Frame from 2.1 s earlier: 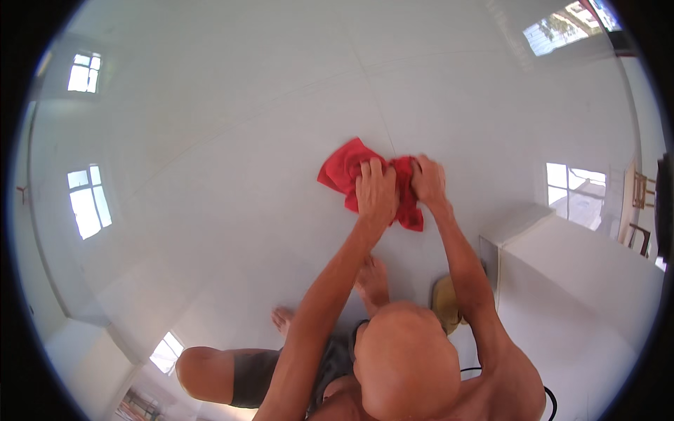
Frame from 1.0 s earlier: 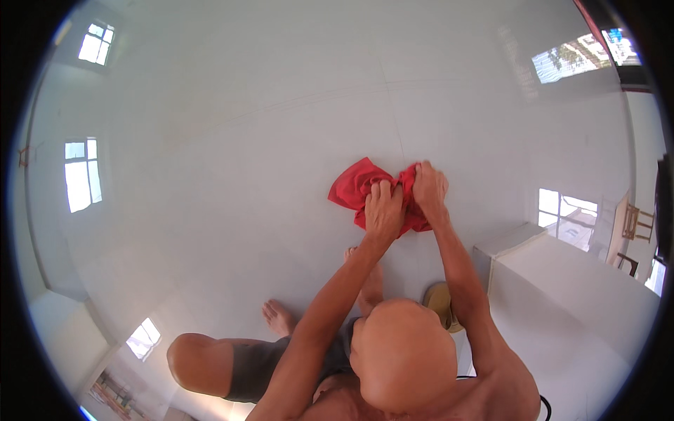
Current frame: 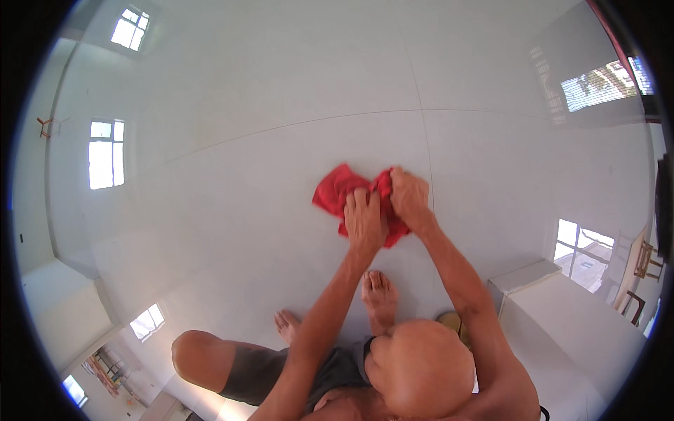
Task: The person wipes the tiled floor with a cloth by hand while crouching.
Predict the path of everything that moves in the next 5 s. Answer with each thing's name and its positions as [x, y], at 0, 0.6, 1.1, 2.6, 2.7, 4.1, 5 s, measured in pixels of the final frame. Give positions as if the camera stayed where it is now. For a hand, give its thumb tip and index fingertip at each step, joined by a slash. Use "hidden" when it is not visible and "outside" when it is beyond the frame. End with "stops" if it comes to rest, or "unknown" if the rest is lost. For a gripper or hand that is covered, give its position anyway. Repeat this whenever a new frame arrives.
red cloth: [363, 203] [352, 224] [356, 224] [353, 224] [356, 228] [264, 209] [250, 191]
left hand: [377, 206]/[377, 188] [366, 223]/[364, 212] [371, 224]/[368, 207] [369, 210]/[368, 203] [370, 216]/[368, 209] [247, 210]/[250, 195] [282, 183]/[271, 165]
right hand: [395, 179]/[396, 174] [378, 188]/[381, 189] [386, 186]/[387, 189] [380, 175]/[383, 179] [382, 182]/[384, 185] [310, 187]/[314, 181] [457, 145]/[462, 145]

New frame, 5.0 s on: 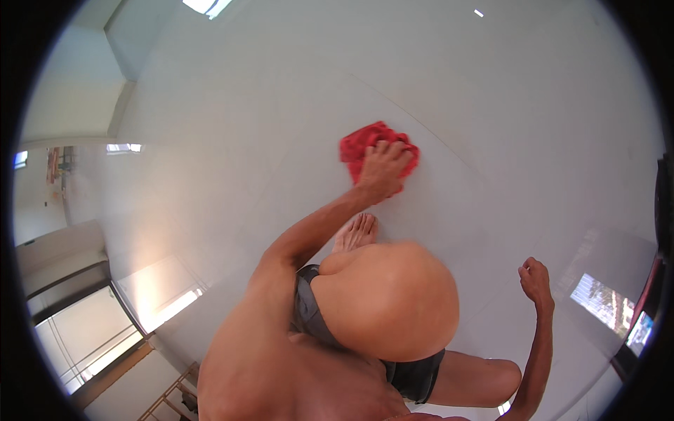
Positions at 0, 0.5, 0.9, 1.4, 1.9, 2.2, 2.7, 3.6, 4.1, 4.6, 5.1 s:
red cloth: [377, 154] [304, 198] [312, 198] [316, 201] [320, 203] [322, 204] [325, 205] [336, 207] [338, 204] [340, 203] [335, 211]
left hand: [408, 175]/[416, 156] [338, 200]/[324, 182] [345, 193]/[336, 173] [330, 177]/[312, 164] [339, 165]/[335, 165] [340, 158]/[337, 160] [345, 161]/[341, 160] [346, 158]/[340, 163] [343, 157]/[337, 165] [344, 153]/[339, 162] [347, 164]/[341, 168]
right hand: [524, 264]/[525, 266] [379, 191]/[386, 191] [347, 179]/[350, 191] [357, 165]/[358, 171] [351, 165]/[355, 171] [350, 159]/[354, 166] [355, 162]/[359, 167] [353, 155]/[359, 162] [349, 154]/[357, 161] [349, 148]/[356, 156] [354, 162]/[361, 171]

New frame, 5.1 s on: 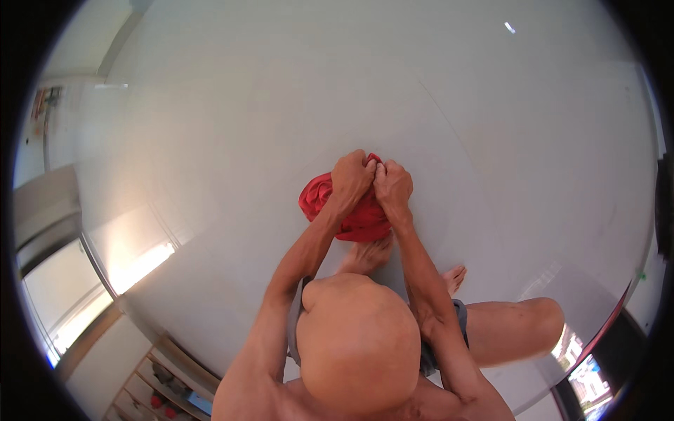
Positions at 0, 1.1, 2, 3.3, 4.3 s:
red cloth: [348, 202] [339, 192] [336, 191] [349, 205] [349, 206]
left hand: [372, 156]/[364, 157] [365, 139]/[358, 143] [364, 134]/[358, 140] [355, 159]/[349, 163] [355, 157]/[349, 161]
right hand: [382, 157]/[384, 166] [376, 159]/[376, 165] [372, 158]/[372, 163] [390, 139]/[397, 147] [390, 139]/[398, 146]

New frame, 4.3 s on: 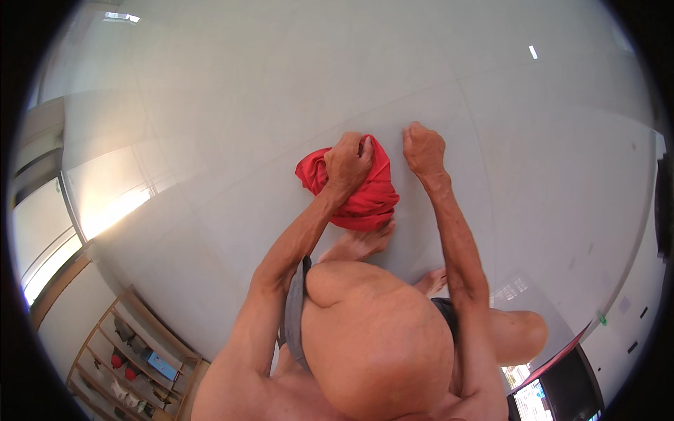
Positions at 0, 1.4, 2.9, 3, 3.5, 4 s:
right hand: [408, 126]/[413, 135] [406, 131]/[405, 144] stops

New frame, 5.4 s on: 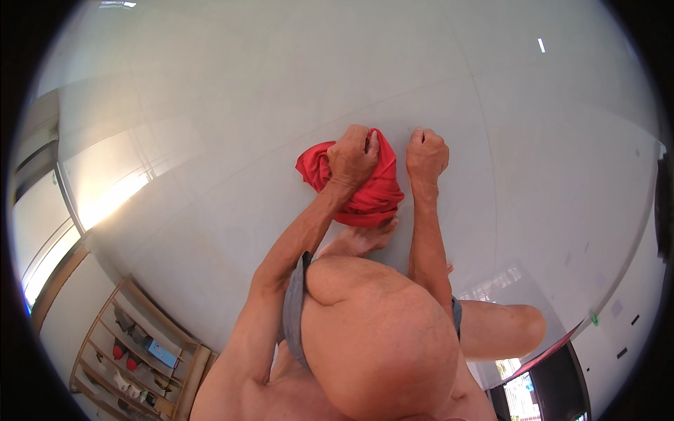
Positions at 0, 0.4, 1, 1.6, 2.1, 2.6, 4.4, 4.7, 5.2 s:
red cloth: [353, 179] [353, 179] [352, 179] [347, 177] [352, 177] [353, 176] [348, 161] [348, 158] [364, 147]
left hand: [374, 129]/[367, 132] [374, 130]/[368, 131] [374, 129]/[367, 132] [369, 128]/[362, 129] [371, 127]/[364, 128] [373, 127]/[365, 128] [397, 117]/[388, 118] [396, 111]/[386, 113] [406, 99]/[398, 99]
right hand: [416, 125]/[414, 139] [416, 126]/[413, 135] [413, 126]/[411, 140] [405, 130]/[407, 136] [416, 127]/[414, 135] [411, 127]/[412, 135] [399, 137]/[399, 141] [395, 136]/[397, 136] [403, 124]/[408, 123]

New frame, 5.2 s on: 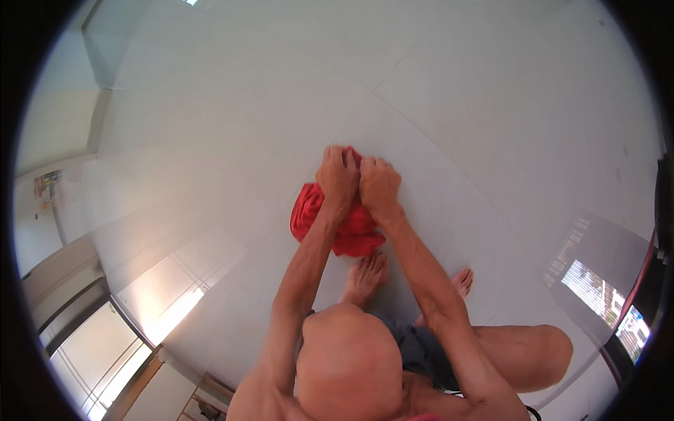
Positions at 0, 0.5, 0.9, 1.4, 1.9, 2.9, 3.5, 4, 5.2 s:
red cloth: [337, 209] [376, 170] [371, 191] [291, 140] [464, 149] [483, 124] [362, 87] [379, 117] [454, 185]
left hand: [349, 153]/[344, 156] [420, 125]/[414, 124] [398, 199]/[397, 176] [299, 130]/[279, 112] [483, 152]/[489, 133] [515, 139]/[519, 133] [370, 80]/[373, 66] [391, 108]/[383, 87] [415, 198]/[445, 176]
right hand: [361, 173]/[364, 170] [422, 141]/[422, 145] [403, 162]/[408, 163] [391, 156]/[392, 151] [426, 194]/[428, 187] [398, 205]/[406, 195] [413, 199]/[415, 197] [463, 237]/[461, 228] [435, 189]/[454, 174]

